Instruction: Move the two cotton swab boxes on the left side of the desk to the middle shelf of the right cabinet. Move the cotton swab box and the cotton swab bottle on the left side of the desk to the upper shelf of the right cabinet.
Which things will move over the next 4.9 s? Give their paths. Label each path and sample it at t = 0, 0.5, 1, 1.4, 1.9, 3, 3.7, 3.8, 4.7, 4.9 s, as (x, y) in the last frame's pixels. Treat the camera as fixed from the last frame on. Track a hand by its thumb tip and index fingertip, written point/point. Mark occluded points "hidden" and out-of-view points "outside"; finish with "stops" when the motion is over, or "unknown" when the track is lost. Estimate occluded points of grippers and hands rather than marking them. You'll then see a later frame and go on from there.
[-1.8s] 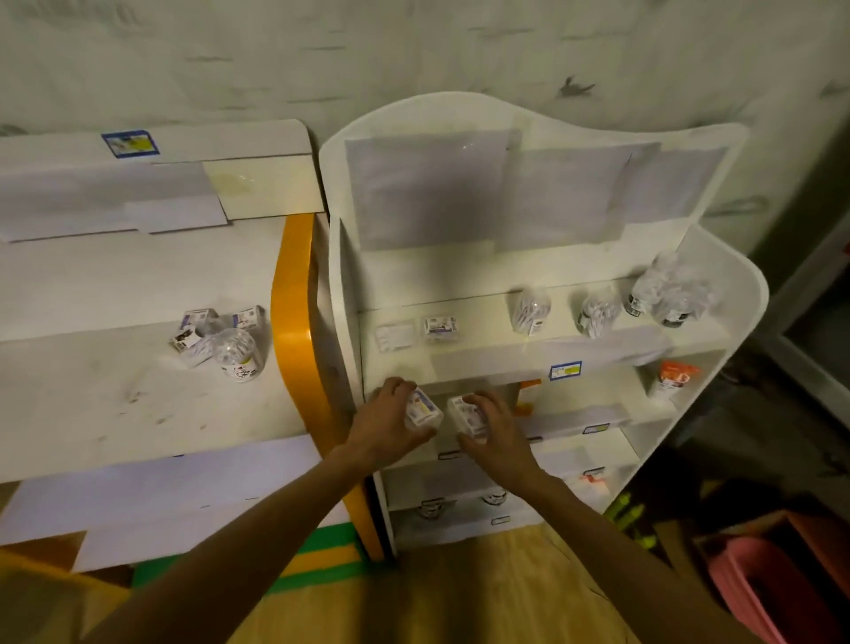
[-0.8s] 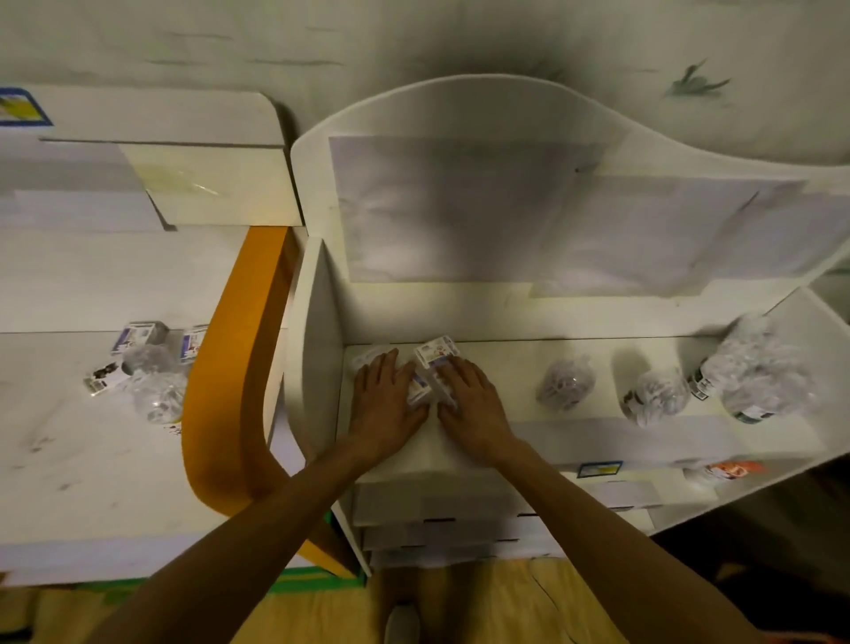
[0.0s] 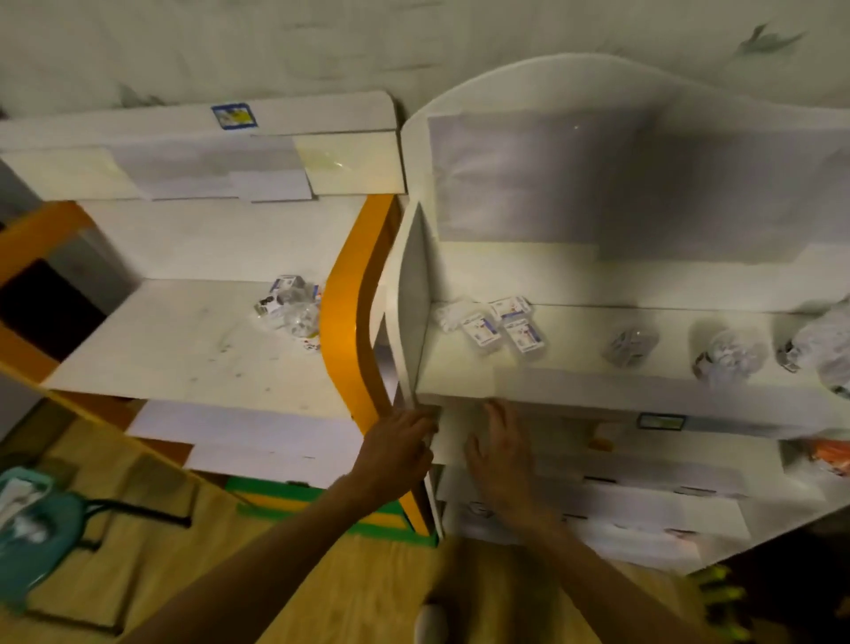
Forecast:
clear cotton swab box with blue label: (286, 284) (286, 284) (286, 284) (286, 284) (286, 284) (280, 293) (222, 226) (243, 227) (544, 352) (572, 334)
round cotton swab bottle with black label: (272, 307) (272, 307) (272, 307) (272, 307) (277, 297) (283, 312) (211, 240) (235, 256) (618, 408) (649, 409)
left hand: (429, 448)/(439, 428) (250, 428)/(245, 401) (123, 369)/(124, 340) (175, 321)/(180, 292) (244, 299)/(259, 265) (268, 311)/(276, 273) (210, 263)/(206, 204) (228, 270)/(224, 197) (532, 387)/(548, 320) (557, 364)/(571, 304)
right hand: (470, 439)/(479, 403) (284, 449)/(285, 418) (200, 371)/(206, 341) (230, 318)/(255, 286) (246, 307)/(280, 272) (256, 329)/(276, 297) (173, 259)/(210, 217) (189, 270)/(241, 228) (591, 374)/(658, 397) (631, 374)/(692, 401)

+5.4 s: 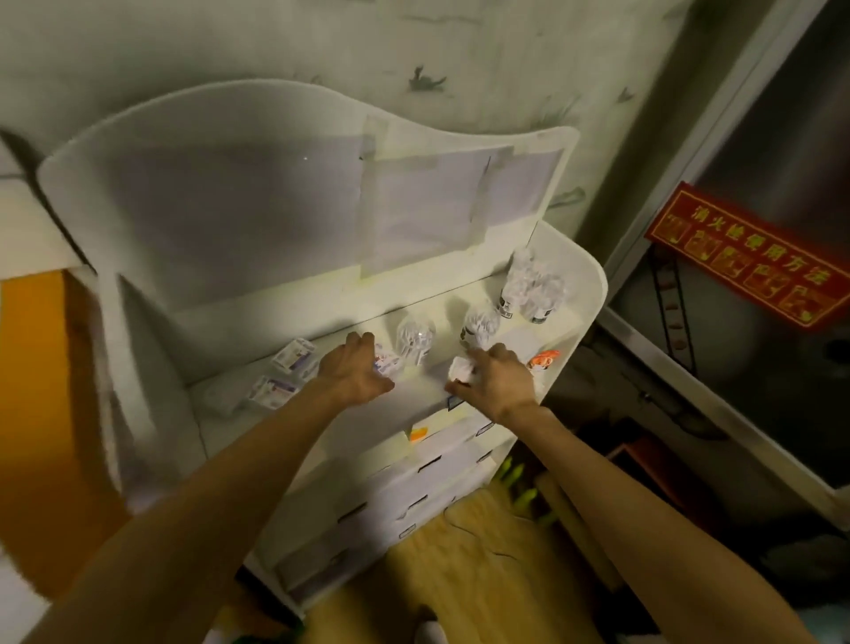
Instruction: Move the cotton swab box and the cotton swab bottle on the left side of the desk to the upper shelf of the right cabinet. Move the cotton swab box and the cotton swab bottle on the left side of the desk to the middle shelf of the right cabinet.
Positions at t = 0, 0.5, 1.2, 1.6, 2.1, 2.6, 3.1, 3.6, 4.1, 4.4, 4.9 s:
clear cotton swab box with blue label: (385, 360) (378, 351) (366, 339) (340, 342) stops
round cotton swab bottle with black label: (464, 372) (441, 350) hidden hidden (447, 330) stops
round clear cotton swab bottle: outside outside outside outside outside outside outside outside outside outside (9, 523)
left hand: (397, 380)/(373, 341) (388, 368)/(372, 330) (381, 371)/(368, 334) (361, 367)/(341, 335) (360, 361)/(343, 336) (354, 412)/(342, 373) (165, 625)/(182, 527) outside outside outside outside
right hand: (446, 385)/(469, 346) (435, 364)/(433, 320) (433, 351)/(441, 308) (429, 340)/(437, 294) (457, 359)/(485, 316) (438, 437)/(471, 386) (322, 581)/(364, 506) outside outside outside outside

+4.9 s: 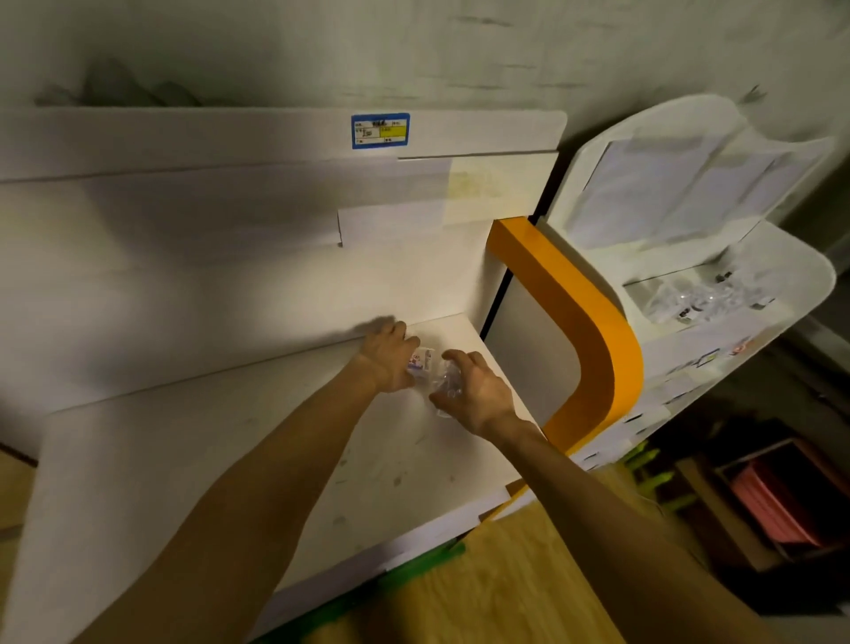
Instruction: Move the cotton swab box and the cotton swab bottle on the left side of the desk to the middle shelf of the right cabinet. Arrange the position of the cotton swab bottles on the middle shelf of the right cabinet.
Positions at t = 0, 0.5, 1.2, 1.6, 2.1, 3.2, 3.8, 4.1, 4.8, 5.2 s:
clear cotton swab box with blue label: (421, 361) (417, 444) (714, 499) (716, 413) (659, 341) (686, 331) stops
round cotton swab bottle with black label: (697, 304) (697, 304) (697, 304) (697, 304) (697, 304) (697, 304) (697, 304) (697, 293) (717, 284) (723, 291)
round clear cotton swab bottle: (448, 385) (472, 426) (758, 494) (758, 438) (733, 363) (729, 303) hidden hidden (749, 310) (747, 307)
round clear cotton swab bottle: (665, 303) (665, 303) (665, 303) (665, 303) (665, 303) (665, 303) (665, 303) (663, 299) (652, 286) (662, 295)
left hand: (417, 377)/(411, 343) (435, 465)/(404, 449) (723, 520)/(691, 481) (725, 429)/(689, 403) (649, 364)/(638, 341) (715, 323)/(705, 297) (707, 301)/(669, 281) (689, 299)/(664, 279) (674, 286)/(651, 275) (682, 298)/(656, 283)
right hand: (429, 393)/(446, 353) (463, 454)/(472, 402) (767, 511)/(792, 466) (758, 441)/(783, 413) (732, 366)/(745, 339) (734, 312)/(747, 277) (715, 296)/(705, 273) (699, 301)/(686, 272) (720, 284)/(697, 269) (715, 303)/(696, 275)

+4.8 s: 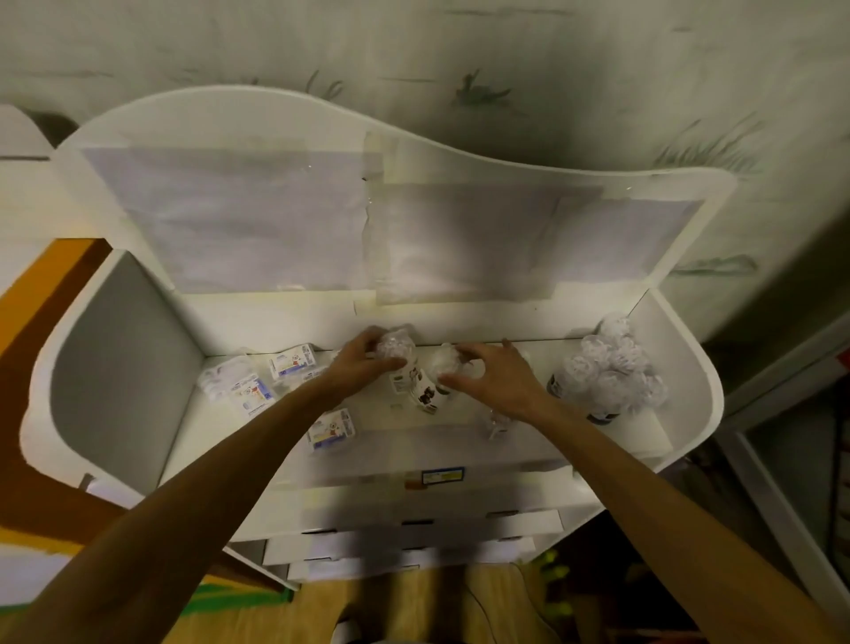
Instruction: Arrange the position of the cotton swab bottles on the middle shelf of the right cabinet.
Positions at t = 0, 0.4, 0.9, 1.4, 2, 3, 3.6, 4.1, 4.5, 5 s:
round clear cotton swab bottle: (497, 422) (500, 417) (503, 411) (506, 405) (457, 421) (410, 424) (410, 424) (410, 424) (410, 424) (419, 433)
round clear cotton swab bottle: (397, 356) (400, 370) (398, 382) (400, 383) (399, 374) (408, 374) (408, 374) (408, 374) (408, 374) (417, 386)
round cotton swab bottle with black label: (512, 376) (512, 376) (512, 376) (512, 376) (512, 376) (512, 376) (499, 406) (484, 415) (469, 419) (464, 422)
left hand: (403, 362)/(394, 340) (403, 381)/(395, 352) (411, 392)/(394, 342) (408, 392)/(397, 353) (410, 378)/(396, 343) (422, 378)/(405, 341) (424, 381)/(407, 342) (423, 382)/(407, 341) (424, 384)/(409, 342) (432, 395)/(415, 356)
right hand: (440, 374)/(454, 345) (443, 400)/(450, 353) (469, 398)/(483, 349) (485, 408)/(520, 381) (439, 397)/(476, 399) (506, 377)/(527, 338) (492, 419)/(511, 368) (482, 426)/(519, 376) (469, 420)/(492, 385) (476, 388)/(479, 374)

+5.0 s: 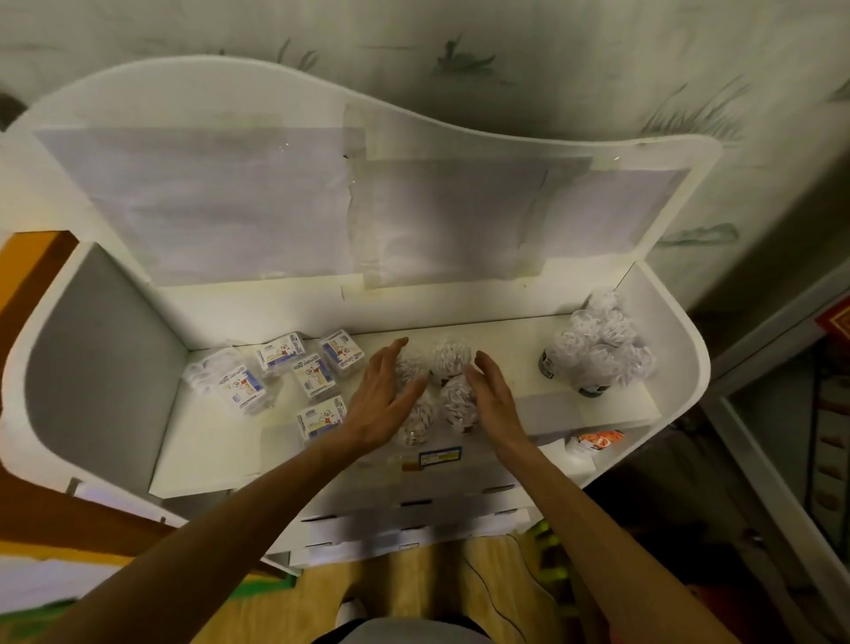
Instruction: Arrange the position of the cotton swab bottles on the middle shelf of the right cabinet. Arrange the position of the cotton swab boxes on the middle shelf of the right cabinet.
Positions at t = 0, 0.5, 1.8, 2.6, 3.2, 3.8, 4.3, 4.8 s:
clear cotton swab box with blue label: (321, 418) (321, 418) (321, 418) (321, 418) (321, 418) (296, 427) (245, 447) (220, 442)
left hand: (427, 377)/(407, 339) (393, 356)/(370, 346) (416, 376)/(390, 365) (414, 376)/(393, 364) (314, 368)/(300, 342) (266, 444)/(255, 408) (258, 464)/(248, 421) (238, 459)/(228, 418)
right hand: (470, 368)/(472, 354) (474, 335)/(476, 330) (459, 368)/(484, 356) (454, 375)/(475, 359) (388, 359)/(401, 313) (322, 432)/(310, 405) (269, 467)/(270, 424) (296, 399)/(313, 364)

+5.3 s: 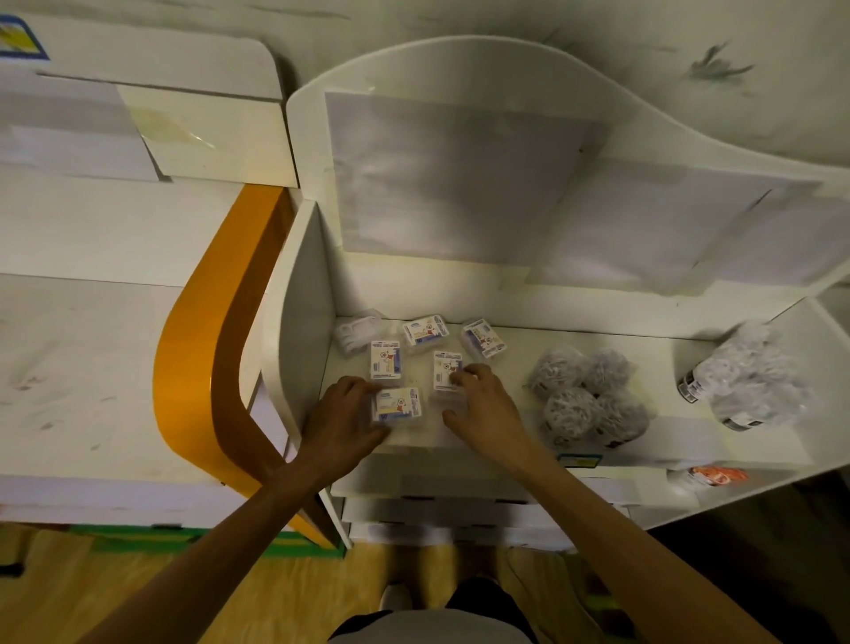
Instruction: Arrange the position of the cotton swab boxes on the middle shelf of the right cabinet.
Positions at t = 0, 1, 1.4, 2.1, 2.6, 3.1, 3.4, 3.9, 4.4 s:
clear cotton swab box with blue label: (385, 360) (385, 360) (385, 360) (385, 360) (385, 360) (385, 360) (391, 358) (379, 362) (362, 361)
clear cotton swab box with blue label: (448, 372) (453, 402) (449, 413) (411, 418) (400, 419) stops
clear cotton swab box with blue label: (425, 331) (425, 331) (425, 331) (425, 331) (425, 331) (425, 331) (425, 331) (426, 337) (429, 361)
clear cotton swab box with blue label: (396, 405) (395, 404) (398, 410) (366, 417) (364, 420) (358, 421) (355, 421) (349, 422) hidden
left hand: (392, 429)/(381, 389) (388, 428)/(380, 389) (408, 439)/(402, 386) (365, 442)/(372, 403) (374, 447)/(369, 401) (399, 393)/(381, 355) (415, 371)/(390, 346) (378, 385)/(388, 342) (391, 388)/(371, 353)
right hand: (446, 411)/(456, 370) (452, 428)/(470, 380) (455, 434)/(467, 390) (417, 443)/(426, 399) (406, 442)/(416, 398) (433, 405)/(450, 368) (442, 359)/(440, 325) (438, 355)/(435, 334) (442, 379)/(439, 354)

